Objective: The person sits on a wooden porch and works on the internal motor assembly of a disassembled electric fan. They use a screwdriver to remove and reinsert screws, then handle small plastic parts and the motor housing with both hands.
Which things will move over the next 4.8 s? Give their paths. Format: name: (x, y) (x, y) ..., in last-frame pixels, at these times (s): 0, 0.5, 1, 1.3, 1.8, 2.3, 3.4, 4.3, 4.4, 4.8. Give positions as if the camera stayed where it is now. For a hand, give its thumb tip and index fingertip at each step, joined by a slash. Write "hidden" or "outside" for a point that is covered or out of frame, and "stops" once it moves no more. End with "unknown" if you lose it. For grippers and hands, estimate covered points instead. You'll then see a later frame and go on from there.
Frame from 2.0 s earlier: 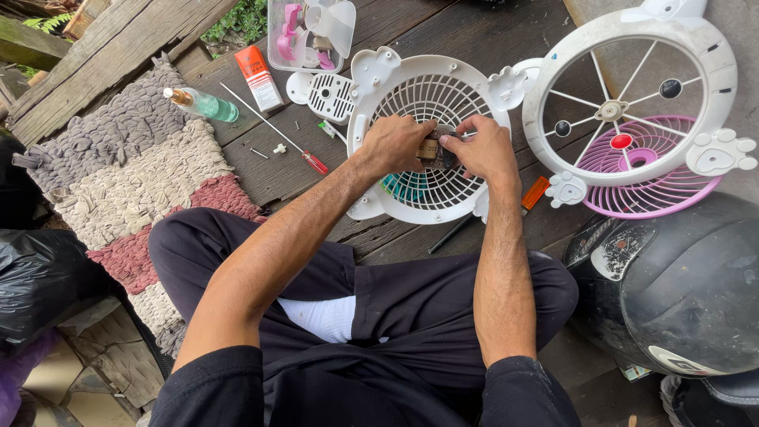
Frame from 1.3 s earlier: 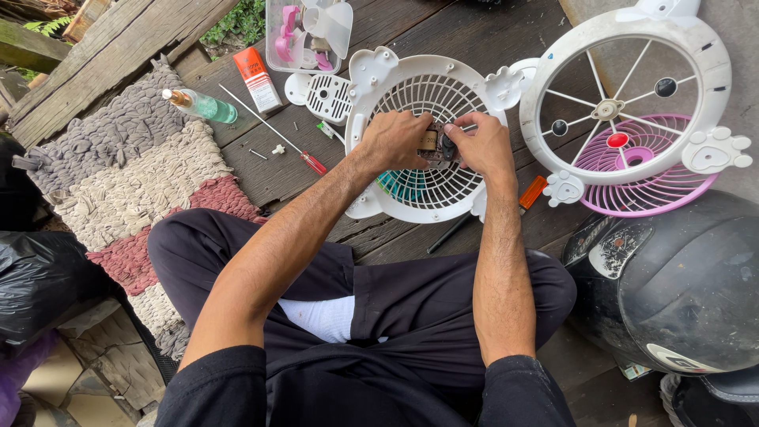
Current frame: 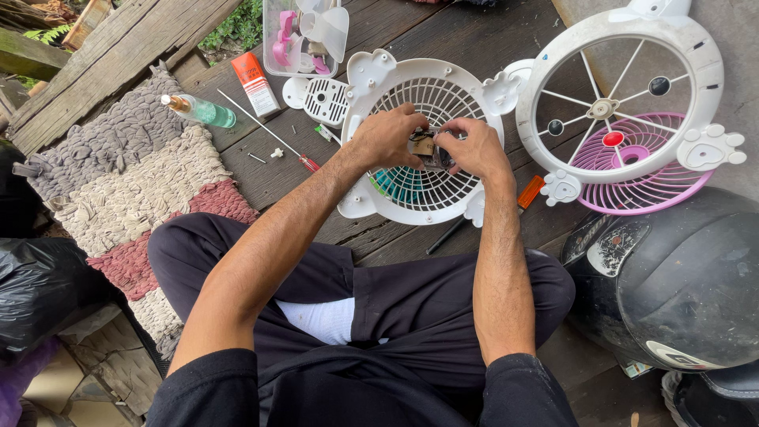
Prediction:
left hand: (419, 173)/(422, 130) (413, 168)/(422, 132) (421, 171)/(428, 130) (422, 169)/(421, 137) (416, 174)/(424, 136) (421, 172)/(429, 131) (415, 169)/(419, 132) (408, 166)/(422, 128) (408, 167)/(422, 128) (422, 176)/(438, 132)
right hand: (439, 138)/(443, 131) (433, 137)/(440, 130) (441, 162)/(442, 135) (442, 161)/(440, 136) (441, 160)/(441, 135) (443, 162)/(442, 136) (439, 161)/(447, 134) (479, 133)/(481, 109) (474, 137)/(475, 115) (456, 155)/(453, 134)

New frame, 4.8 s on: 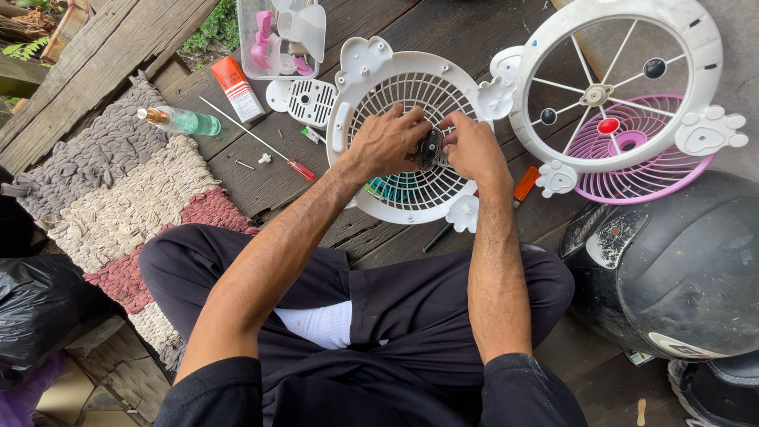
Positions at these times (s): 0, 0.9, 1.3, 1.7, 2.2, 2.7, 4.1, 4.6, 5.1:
white fan rear grille housing: (409, 138) (409, 138) (409, 138) (409, 138) (409, 138) (409, 138) (397, 143) stops
small metal fan motor: (427, 147) (422, 145) (429, 146) (429, 147) (426, 149) (428, 146) (412, 134) stops
left hand: (414, 172)/(428, 126) (404, 165)/(421, 123) (414, 164)/(430, 123) (413, 167)/(427, 126) (411, 168)/(425, 129) (414, 169)/(428, 126) (418, 153)/(406, 114) stops
right hand: (448, 149)/(444, 127) (449, 150)/(442, 130) (446, 149)/(442, 130) (446, 151)/(442, 131) (442, 149)/(440, 135) (443, 144)/(450, 131) (450, 104)/(474, 62) (446, 106)/(467, 66) (448, 105)/(467, 64)

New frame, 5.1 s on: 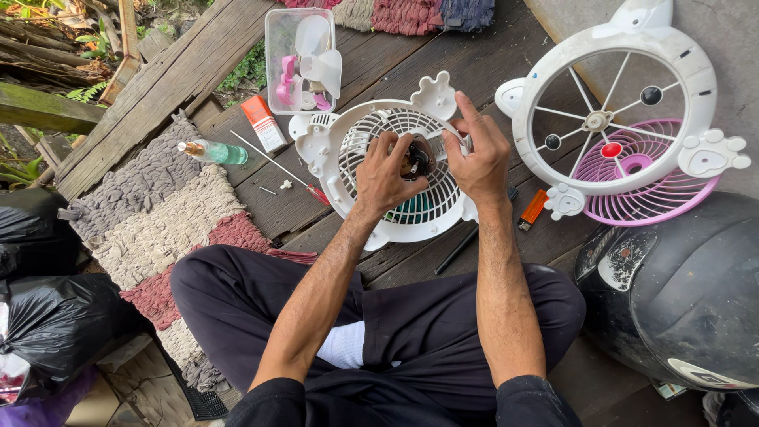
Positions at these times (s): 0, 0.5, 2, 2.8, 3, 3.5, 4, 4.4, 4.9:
white fan rear grille housing: (397, 170) (397, 168) (415, 151) stops
small metal fan motor: (415, 160) (411, 159) (403, 169) (408, 154) (420, 154) (430, 152) (436, 145) (430, 132) (424, 142)
left hand: (422, 178)/(410, 137) (420, 178)/(408, 138) (387, 158)/(413, 145) (417, 174)/(416, 138) (427, 175)/(419, 130) (419, 176)/(426, 127) (409, 154)/(411, 133) (413, 151)/(405, 131) (405, 160)/(402, 138)
right hand: (446, 132)/(460, 95) (447, 132)/(465, 95) (466, 126)/(488, 92) (437, 142)/(429, 131) (435, 139)/(431, 129) (441, 141)/(442, 125) (455, 130)/(454, 120) (445, 140)/(442, 117) (439, 142)/(439, 132)

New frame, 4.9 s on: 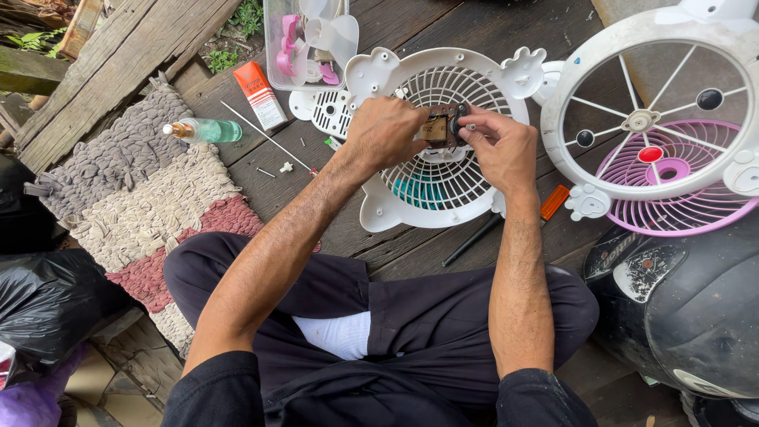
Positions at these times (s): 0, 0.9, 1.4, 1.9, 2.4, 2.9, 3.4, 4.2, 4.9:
left hand: (420, 145)/(418, 120) (408, 143)/(407, 142) (415, 153)/(424, 130) (413, 152)/(426, 125) (413, 154)/(427, 128) (413, 155)/(427, 128) stops
right hand: (461, 130)/(462, 118) (454, 149)/(451, 136) (450, 152)/(454, 142) (450, 145)/(458, 137) (449, 145)/(459, 137) (449, 148)/(463, 120) stops

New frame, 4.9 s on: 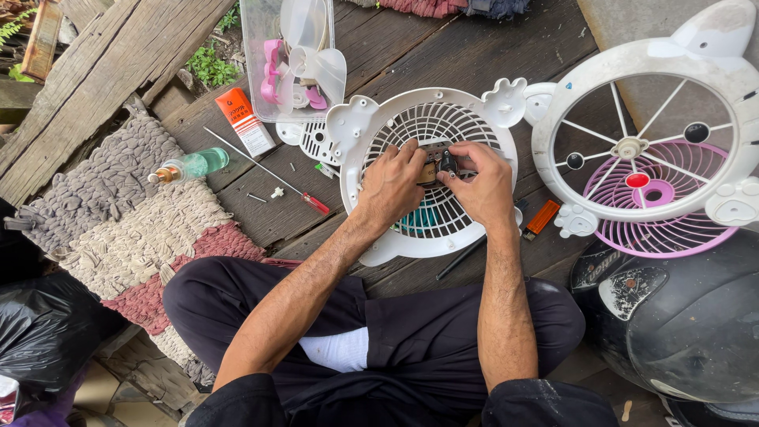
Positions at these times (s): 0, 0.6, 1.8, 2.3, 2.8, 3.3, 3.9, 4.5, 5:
white fan rear grille housing: (429, 172) (429, 172) (429, 172) (429, 172) (429, 172) (424, 188) (430, 189) (426, 180) (421, 178)
small metal fan motor: (436, 164) (437, 165) (437, 167) (445, 165) (443, 169) (443, 171) (451, 175) (446, 170) (434, 168)
left hand: (409, 185)/(418, 156) (410, 186)/(420, 157) (411, 190)/(416, 159) (433, 203)/(441, 147) (439, 196)/(444, 146) (436, 198)/(447, 140) (453, 202)/(453, 153) (447, 197)/(444, 150) (442, 195)/(431, 145)
right hand: (439, 175)/(450, 149) (440, 176)/(450, 151) (439, 178)/(453, 160) (443, 178)/(456, 146) (492, 169)/(522, 146) (507, 181)/(510, 155) (522, 181)/(528, 159) (513, 175)/(519, 152) (508, 175)/(515, 148)

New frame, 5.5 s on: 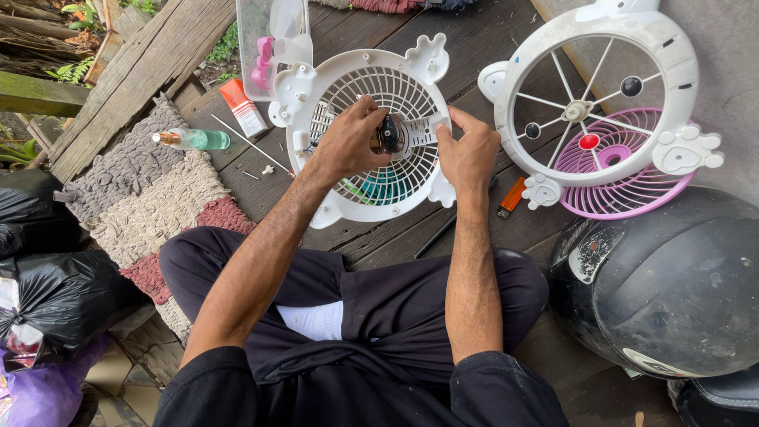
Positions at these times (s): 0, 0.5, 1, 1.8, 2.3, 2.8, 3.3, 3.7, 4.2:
left hand: (392, 159)/(385, 114) (393, 159)/(381, 117) (395, 164)/(386, 121) (396, 165)/(391, 124) (385, 170)/(388, 124) (386, 167)/(390, 126) (377, 165)/(376, 124) (375, 166)/(376, 130) (373, 168)/(376, 130)
right hand: (441, 127)/(443, 107) (441, 126)/(442, 109) (440, 129)/(441, 113) (440, 128)/(441, 114) (441, 126)/(441, 112) (442, 118)/(455, 96) (398, 134)/(403, 133) (401, 136)/(402, 134) (400, 139)/(404, 140)

